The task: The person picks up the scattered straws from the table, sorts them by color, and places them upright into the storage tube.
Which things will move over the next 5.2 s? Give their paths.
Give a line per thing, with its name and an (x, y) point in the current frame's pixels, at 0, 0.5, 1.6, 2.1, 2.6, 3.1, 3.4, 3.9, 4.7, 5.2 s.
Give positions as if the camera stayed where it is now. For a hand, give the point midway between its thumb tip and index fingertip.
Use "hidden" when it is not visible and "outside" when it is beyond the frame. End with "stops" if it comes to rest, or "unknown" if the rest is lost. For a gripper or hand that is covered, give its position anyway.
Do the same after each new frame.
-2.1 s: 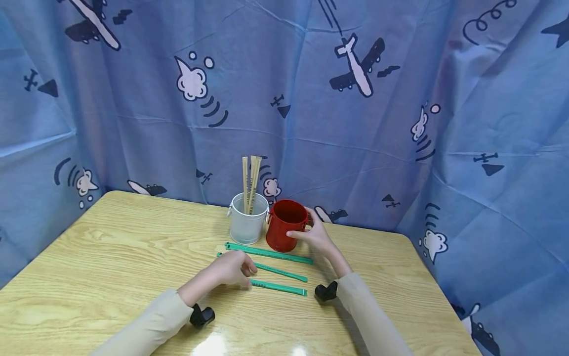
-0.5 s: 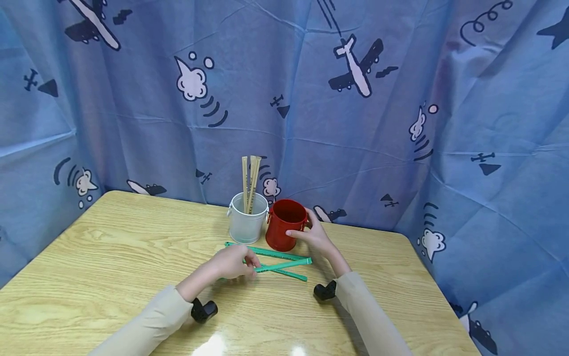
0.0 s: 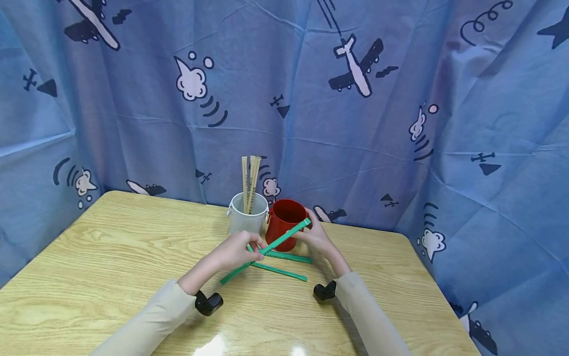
green wrapped straw: (266, 251) (273, 235) (282, 191) (282, 167) (280, 177) (281, 192) (281, 202) stops
left hand: (273, 255) (283, 238) (291, 194) (292, 174) (290, 181) (291, 195) (291, 197) (291, 201) (289, 225) (281, 249)

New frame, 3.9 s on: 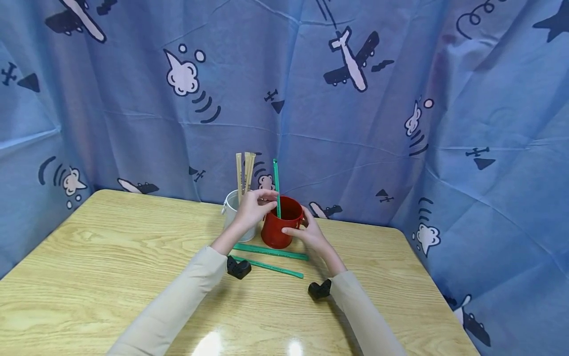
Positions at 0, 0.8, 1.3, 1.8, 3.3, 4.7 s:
green wrapped straw: (259, 264) (259, 264) (259, 264) (259, 264) (256, 264) (265, 228)
left hand: (287, 199) (285, 223) (277, 246) (272, 259) (267, 262) (276, 227)

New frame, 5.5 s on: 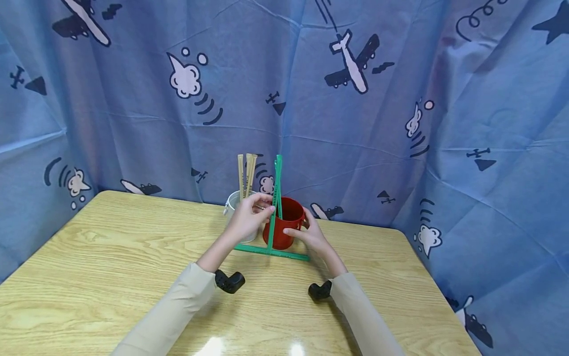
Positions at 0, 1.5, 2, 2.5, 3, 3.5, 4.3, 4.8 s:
green wrapped straw: (275, 205) (273, 176) (273, 187) (276, 196) (272, 200) stops
left hand: (284, 204) (282, 176) (282, 185) (283, 192) (279, 189) (278, 196) (276, 235) (274, 247)

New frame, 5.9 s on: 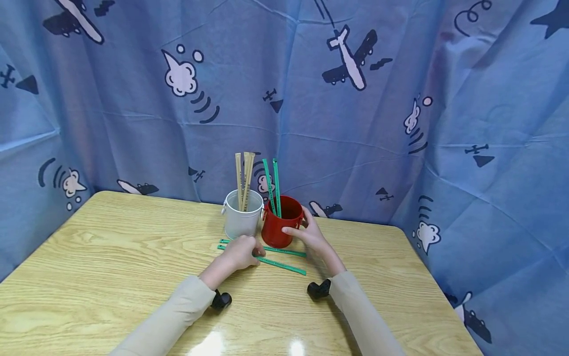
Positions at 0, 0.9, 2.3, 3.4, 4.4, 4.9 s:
green wrapped straw: (262, 260) (258, 254) (271, 217) (277, 171) (279, 189) (276, 200)
left hand: (272, 260) (266, 253) (280, 218) (285, 176) (286, 190) (283, 195)

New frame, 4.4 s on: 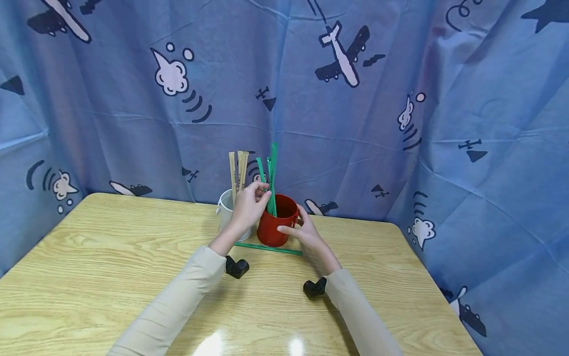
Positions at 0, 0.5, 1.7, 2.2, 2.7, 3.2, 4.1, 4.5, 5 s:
green wrapped straw: (260, 247) (260, 247) (260, 247) (259, 247) (255, 256) (254, 258) (255, 249) (256, 247) (261, 244)
left hand: (280, 189) (278, 194) (276, 237) (270, 247) (268, 255) (266, 258) (266, 249) (268, 247) (274, 243)

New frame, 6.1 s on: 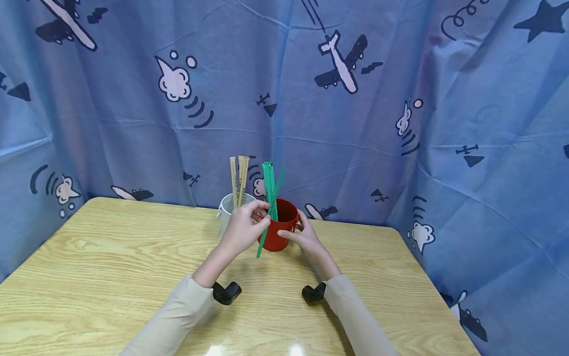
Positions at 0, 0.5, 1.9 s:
green wrapped straw: (270, 213) (269, 188) (270, 207)
left hand: (279, 212) (278, 191) (276, 195)

